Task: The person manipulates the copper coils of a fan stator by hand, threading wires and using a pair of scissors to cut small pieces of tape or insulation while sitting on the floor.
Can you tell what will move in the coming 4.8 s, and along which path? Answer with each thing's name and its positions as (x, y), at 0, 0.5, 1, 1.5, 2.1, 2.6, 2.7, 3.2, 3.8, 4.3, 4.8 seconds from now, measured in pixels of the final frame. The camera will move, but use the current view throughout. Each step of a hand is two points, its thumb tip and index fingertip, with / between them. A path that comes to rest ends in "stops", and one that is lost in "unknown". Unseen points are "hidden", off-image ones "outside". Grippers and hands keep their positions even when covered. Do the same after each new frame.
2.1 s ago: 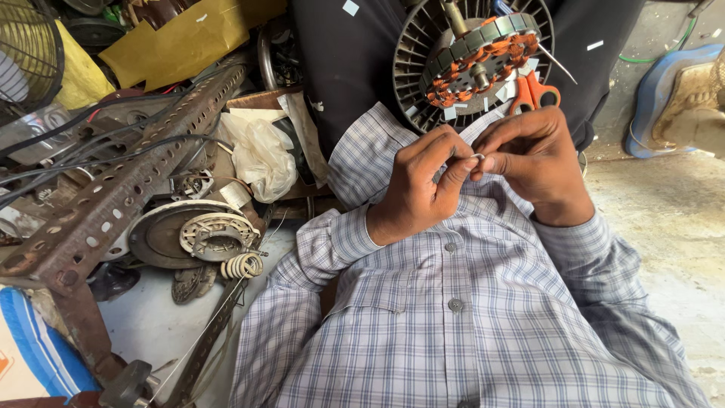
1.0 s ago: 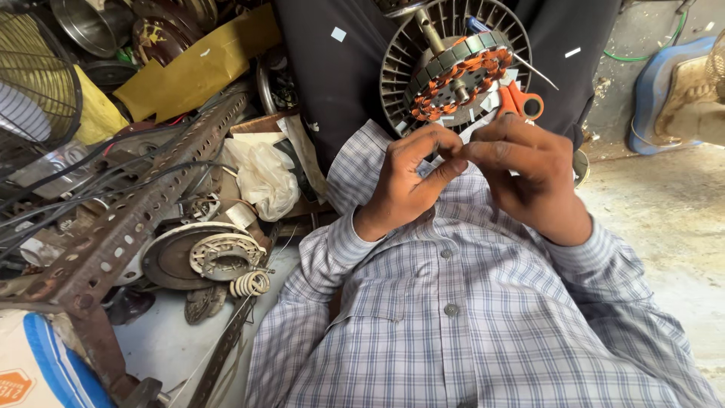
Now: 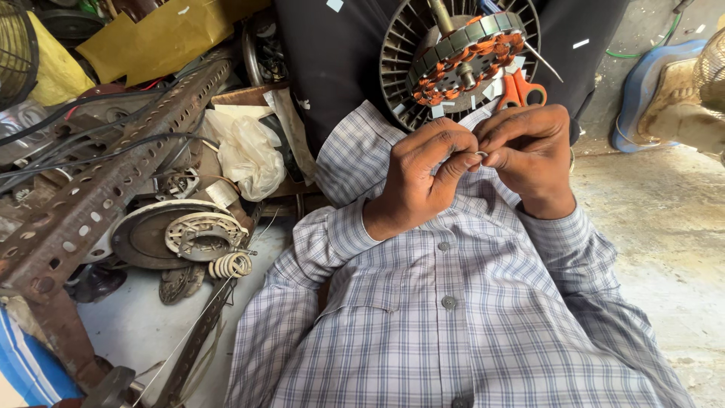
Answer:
fan stator with copper coils and shaft: (467, 60) (467, 60) (460, 85) (449, 76) (446, 82) (451, 72) (450, 79) (454, 78) (444, 91) (436, 91) (431, 89)
small white insulation piece: (481, 154) (468, 134) (462, 135) (482, 97) (448, 84) (448, 72) (447, 80) (448, 77) (445, 99) (442, 94) (439, 89)
left hand: (481, 153)/(474, 149) (470, 140)/(460, 132) (456, 94)/(433, 60) (444, 91)/(440, 52) (433, 91)/(429, 71) (438, 82)/(429, 70) (439, 85)/(430, 75) (442, 85)/(435, 75) (426, 93)/(424, 62) (428, 81)/(425, 72) (428, 84)/(419, 72)
right hand: (488, 158)/(488, 144) (476, 135)/(480, 127) (466, 126)/(466, 115) (492, 89)/(493, 88) (450, 85)/(457, 82) (455, 68)/(455, 59) (455, 74)/(452, 67) (453, 79)/(450, 69) (450, 100)/(456, 85) (450, 94)/(485, 62) (434, 92)/(473, 53)

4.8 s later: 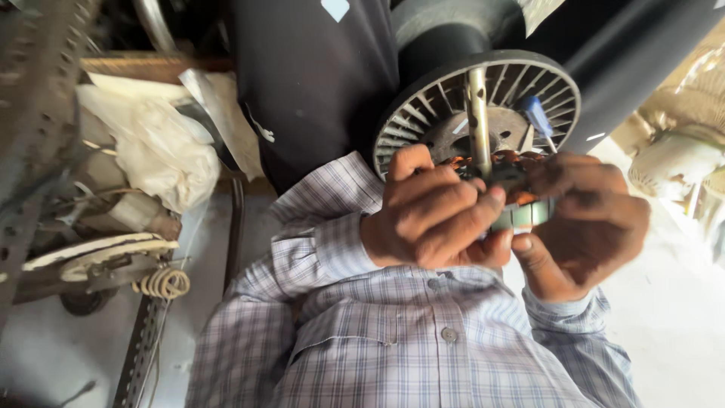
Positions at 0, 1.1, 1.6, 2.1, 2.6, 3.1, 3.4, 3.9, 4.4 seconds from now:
fan stator with copper coils and shaft: (494, 193) (557, 184) stops
small white insulation piece: hidden hidden (490, 257) (506, 283) (511, 284) (526, 299) (533, 308) (533, 307) (529, 297)
left hand: (512, 229)/(497, 193) (430, 177)/(420, 179) (484, 278)/(477, 269) (516, 303)/(503, 291) (518, 302)/(508, 290) (512, 309)/(515, 289) (533, 319)/(522, 297) (540, 319)/(533, 310) (534, 312)/(527, 307)
right hand: (515, 235)/(582, 202) (535, 241)/(543, 244) (493, 250)/(493, 244) (518, 280)/(510, 265) (513, 276)/(511, 266) (523, 289)/(533, 286) (538, 301)/(545, 310) (543, 305)/(544, 289) (529, 291)/(530, 279)

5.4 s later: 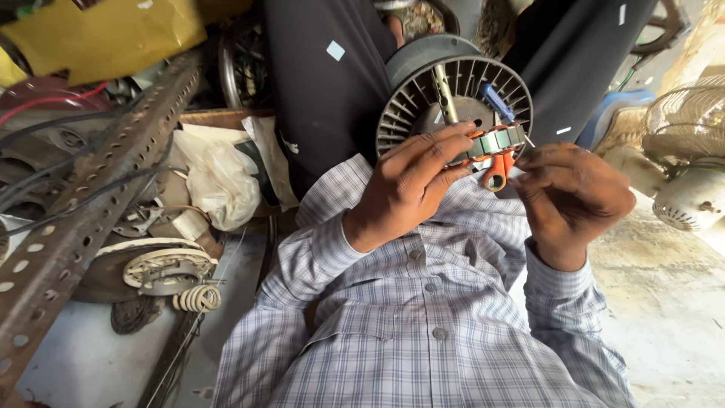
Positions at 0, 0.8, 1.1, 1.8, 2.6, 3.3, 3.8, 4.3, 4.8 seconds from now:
fan stator with copper coils and shaft: (469, 148) (465, 156) (468, 156) (464, 157) (464, 149) (473, 162) (478, 166) stops
small white insulation piece: (515, 172) (485, 169) (484, 168) (476, 166) hidden hidden hidden hidden hidden
left hand: (465, 167)/(468, 136) (469, 180)/(474, 175) (474, 183)/(478, 172) (467, 185)/(471, 172) (463, 152)/(467, 103) (455, 166)/(462, 122) (456, 169)/(466, 131) (460, 173)/(466, 139) (477, 175)/(470, 137)
right hand: (516, 170)/(526, 171) (489, 170)/(496, 169) (492, 162)/(500, 159) (489, 157)/(489, 158) (493, 189)/(484, 165) (478, 204)/(477, 176) (485, 194)/(491, 184) (530, 174)/(520, 179) (516, 186)/(521, 177)

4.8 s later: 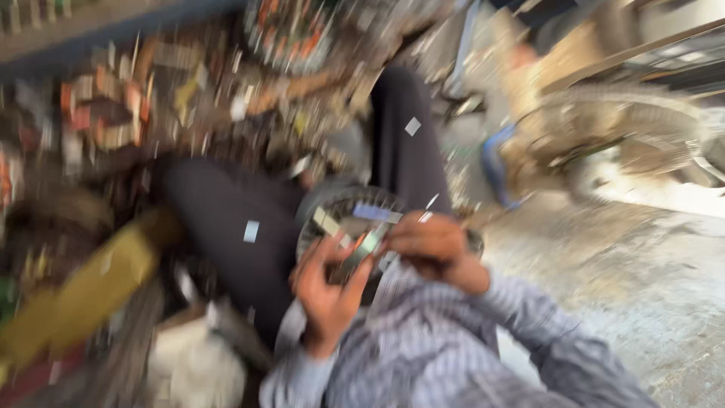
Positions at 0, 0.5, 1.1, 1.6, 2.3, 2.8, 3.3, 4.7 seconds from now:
fan stator with copper coils and shaft: (358, 254) (346, 255) (342, 255) (349, 253) (351, 252) (351, 250) (342, 254) (364, 235)
small white insulation piece: hidden (371, 253) (378, 253) (370, 258) (367, 256) (369, 263) (371, 269) hidden
left hand: (367, 258)/(343, 237) (359, 258)/(339, 236) (352, 269)/(335, 237) (358, 264)/(346, 252) (360, 262)/(348, 251) (359, 259)/(348, 249) (350, 273)/(340, 255) (325, 282)/(313, 277)
right hand: (400, 250)/(394, 244) (376, 248)/(379, 248) (382, 243)/(383, 249) (373, 250)/(379, 254) (371, 250)/(371, 251) (366, 250)/(359, 250) (376, 270)/(379, 255) (385, 268)/(382, 260)

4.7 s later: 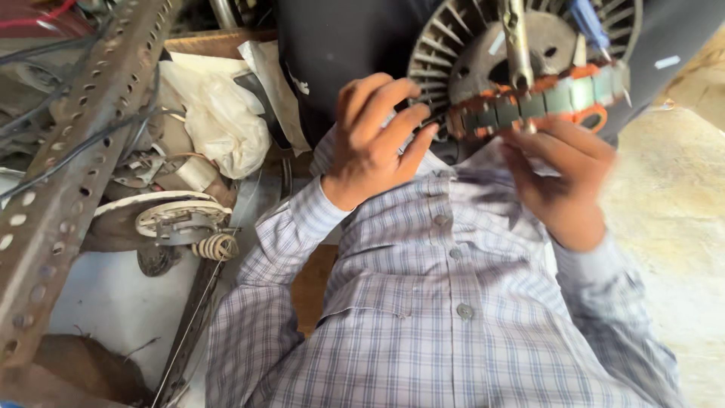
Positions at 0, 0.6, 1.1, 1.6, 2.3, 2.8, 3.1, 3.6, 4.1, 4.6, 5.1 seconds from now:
small white insulation piece: hidden (482, 177) (508, 195) (514, 197) (527, 214) (533, 221) (525, 206) (530, 209) (535, 212) (538, 215) (532, 189)
left hand: (432, 127)/(421, 112) (483, 186)/(473, 171) (507, 198)/(505, 193) (516, 207)/(511, 202) (530, 223)/(531, 216) (534, 225)/(532, 218) (531, 213)/(526, 207) (532, 215)/(522, 198) (540, 212)/(531, 202) (545, 221)/(539, 209) (528, 194)/(521, 187)
right hand: (509, 149)/(517, 139) (489, 175)/(490, 172) (513, 194)/(517, 183) (522, 194)/(521, 185) (536, 209)/(532, 197) (538, 222)/(534, 210) (527, 197)/(526, 191) (532, 201)/(538, 196) (546, 215)/(549, 196) (546, 212)/(547, 192) (521, 192)/(537, 171)

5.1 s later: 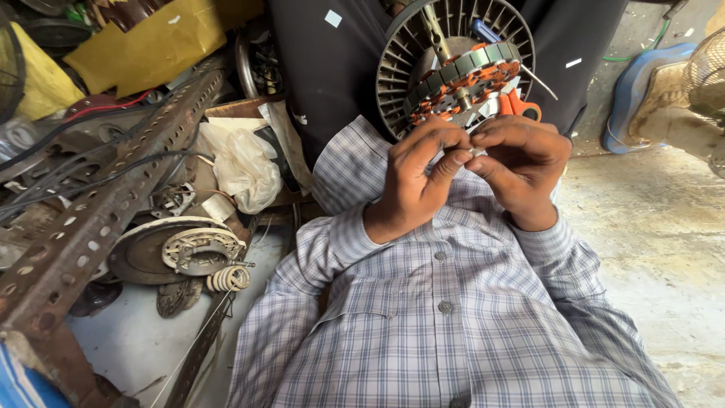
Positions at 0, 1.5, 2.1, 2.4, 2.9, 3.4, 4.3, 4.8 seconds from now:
fan stator with copper coils and shaft: (463, 84) (451, 99) (456, 101) (456, 103) (453, 115) (456, 111) (466, 80) (469, 83)
small white insulation piece: (476, 151) (450, 101) (445, 98) (445, 99) (447, 117) hidden hidden hidden
left hand: (469, 150)/(463, 146) (439, 108)/(435, 88) (443, 109)/(436, 83) (438, 106)/(432, 83) (439, 112)/(425, 83) (442, 99)/(428, 84) (478, 81)/(455, 48) (393, 129)/(387, 121)
right hand: (470, 158)/(482, 141) (457, 95)/(459, 91) (449, 97)/(447, 85) (447, 102)/(443, 90) (454, 113)/(477, 98) (450, 108)/(495, 67) (492, 119)/(495, 98) (504, 117)/(505, 104)

